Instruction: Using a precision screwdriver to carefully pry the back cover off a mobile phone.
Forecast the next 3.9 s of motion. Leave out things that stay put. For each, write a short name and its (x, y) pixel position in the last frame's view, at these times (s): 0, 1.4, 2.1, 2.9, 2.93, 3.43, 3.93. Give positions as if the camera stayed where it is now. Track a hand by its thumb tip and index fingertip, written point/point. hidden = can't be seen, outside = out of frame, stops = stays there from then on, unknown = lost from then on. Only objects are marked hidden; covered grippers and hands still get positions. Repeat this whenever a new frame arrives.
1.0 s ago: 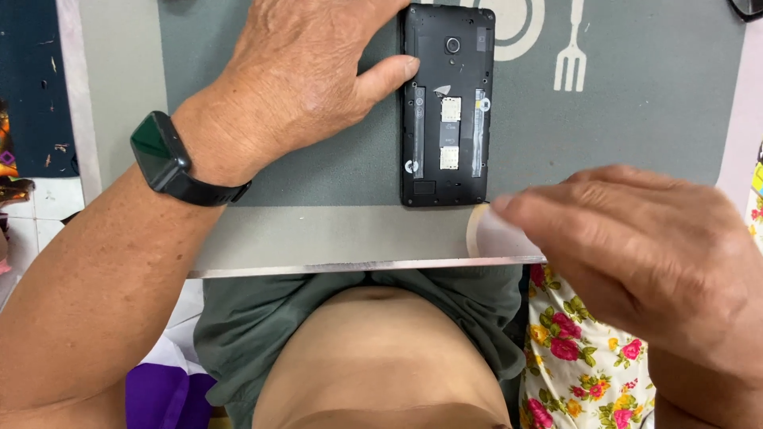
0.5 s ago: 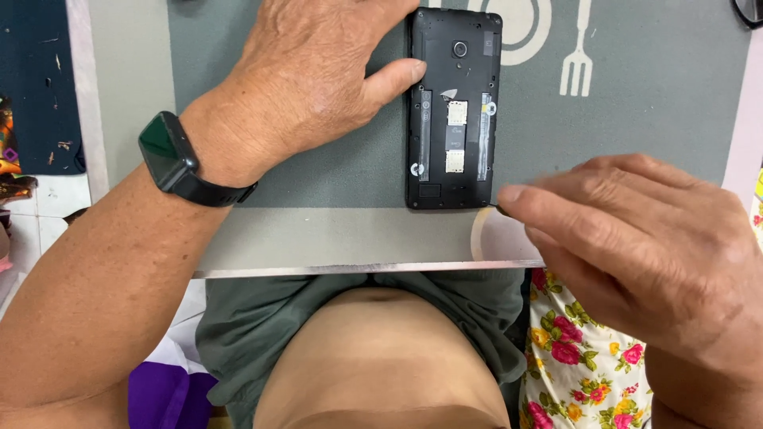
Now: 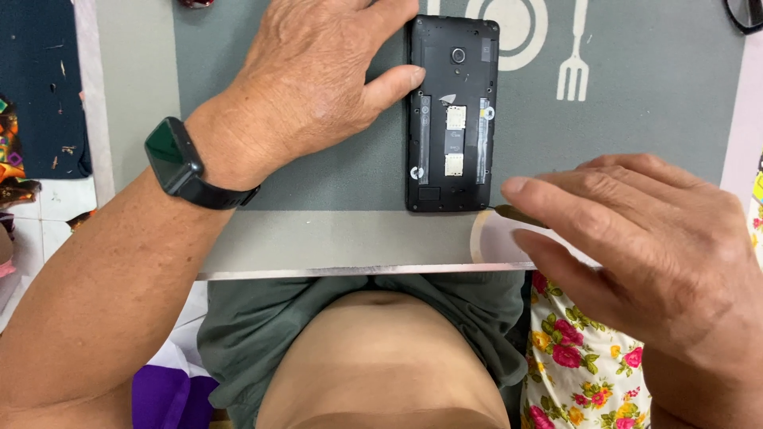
right hand: (523, 212)/(516, 186) (530, 205)/(519, 187) (542, 210)/(524, 186) (530, 205)/(530, 198) (537, 201)/(528, 195) (531, 221)/(508, 196) (545, 226)/(491, 208)

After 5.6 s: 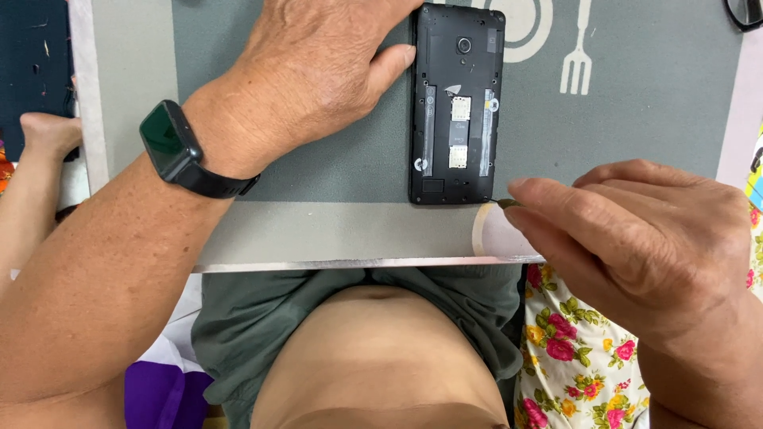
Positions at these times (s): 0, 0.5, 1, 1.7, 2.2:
right hand: (516, 200)/(525, 190) (547, 219)/(496, 203) (531, 212)/(521, 182) (533, 205)/(514, 183) (534, 210)/(515, 188)

